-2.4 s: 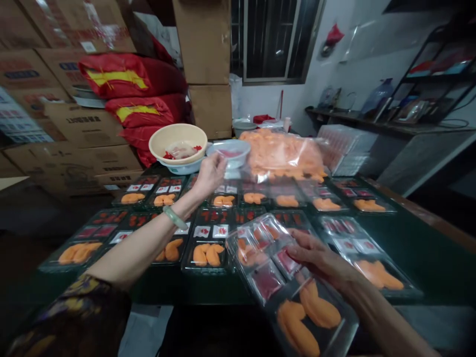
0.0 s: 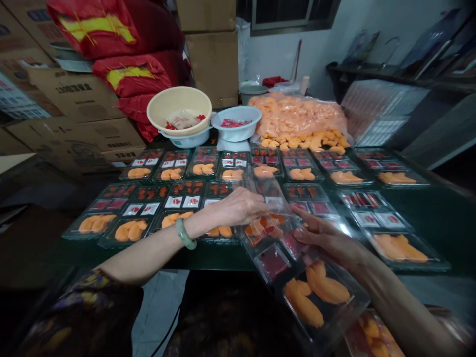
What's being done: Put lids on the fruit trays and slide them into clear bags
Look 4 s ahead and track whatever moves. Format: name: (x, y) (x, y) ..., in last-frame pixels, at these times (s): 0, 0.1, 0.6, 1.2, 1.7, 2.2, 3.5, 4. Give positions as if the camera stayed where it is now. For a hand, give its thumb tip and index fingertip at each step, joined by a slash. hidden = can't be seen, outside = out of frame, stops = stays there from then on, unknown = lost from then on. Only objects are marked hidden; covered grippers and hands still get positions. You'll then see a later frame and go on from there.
black fruit tray with clear lid: (299, 273) (297, 272) (301, 271) (278, 284) (270, 250) (267, 216) (226, 198) (324, 193)
clear plastic bag: (268, 198) (267, 193) (276, 198) (279, 213) (270, 236) (264, 209) (227, 205) (324, 197)
left hand: (264, 211)/(267, 216) (262, 211)/(267, 214) (249, 203)/(251, 209) (245, 243)/(257, 242) (231, 276)/(244, 275) (265, 258)/(274, 268) (224, 204)/(233, 214) (311, 237)/(290, 197)
right hand: (294, 235)/(287, 208) (295, 235)/(286, 210) (303, 236)/(300, 213) (301, 258)/(301, 260) (307, 318)/(295, 278) (276, 245)/(270, 249) (237, 244)/(236, 258) (340, 218)/(333, 218)

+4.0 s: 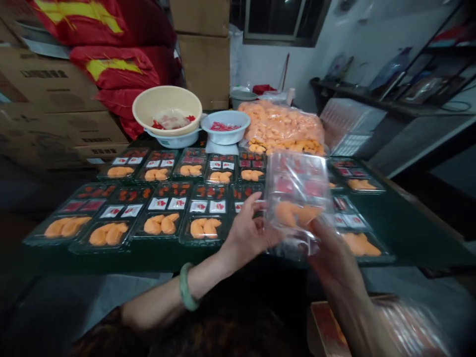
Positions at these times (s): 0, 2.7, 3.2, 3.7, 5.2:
black fruit tray with clear lid: (299, 196) hidden hidden hidden (348, 198)
clear plastic bag: (299, 200) hidden hidden hidden (347, 197)
black fruit tray with clear lid: (356, 177) hidden hidden hidden (254, 244)
clear plastic bag: hidden (222, 149) (222, 149) (224, 147) (235, 188)
left hand: (286, 236)/(271, 200) (217, 154)/(219, 156) (219, 150)/(219, 151) (221, 145)/(221, 147) (211, 196)/(208, 204)

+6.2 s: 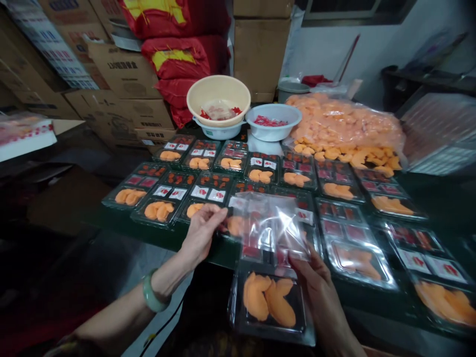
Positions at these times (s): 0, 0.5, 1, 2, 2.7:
black fruit tray with clear lid: (271, 273) (263, 290) (271, 274) (271, 208) (280, 205)
clear plastic bag: (269, 226) (273, 234) (269, 243) (271, 203) (281, 205)
left hand: (229, 211)/(223, 215) (251, 221)/(255, 226) (252, 245)/(254, 244) (258, 239)/(262, 268) (271, 219)/(263, 217)
right hand: (292, 255)/(297, 233) (293, 273)/(286, 264) (344, 344)/(310, 253) (288, 239)/(290, 233) (299, 240)/(316, 220)

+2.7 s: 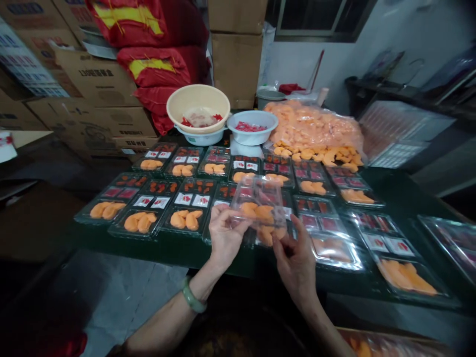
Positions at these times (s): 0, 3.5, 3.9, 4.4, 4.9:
black fruit tray with clear lid: (259, 204) (459, 232) stops
clear plastic bag: (259, 204) (455, 228) stops
black fruit tray with clear lid: (353, 187) (360, 182) (369, 178) (415, 225) (347, 292)
clear plastic bag: hidden (307, 168) (308, 169) (268, 167) (234, 208)
left hand: (251, 218)/(244, 217) (346, 176)/(335, 180) (339, 175)/(324, 173) (297, 195)/(291, 204) (278, 218)/(273, 222)
right hand: (277, 235)/(291, 215) (351, 182)/(369, 186) (368, 178)/(367, 177) (412, 219)/(388, 206) (346, 271)/(327, 253)

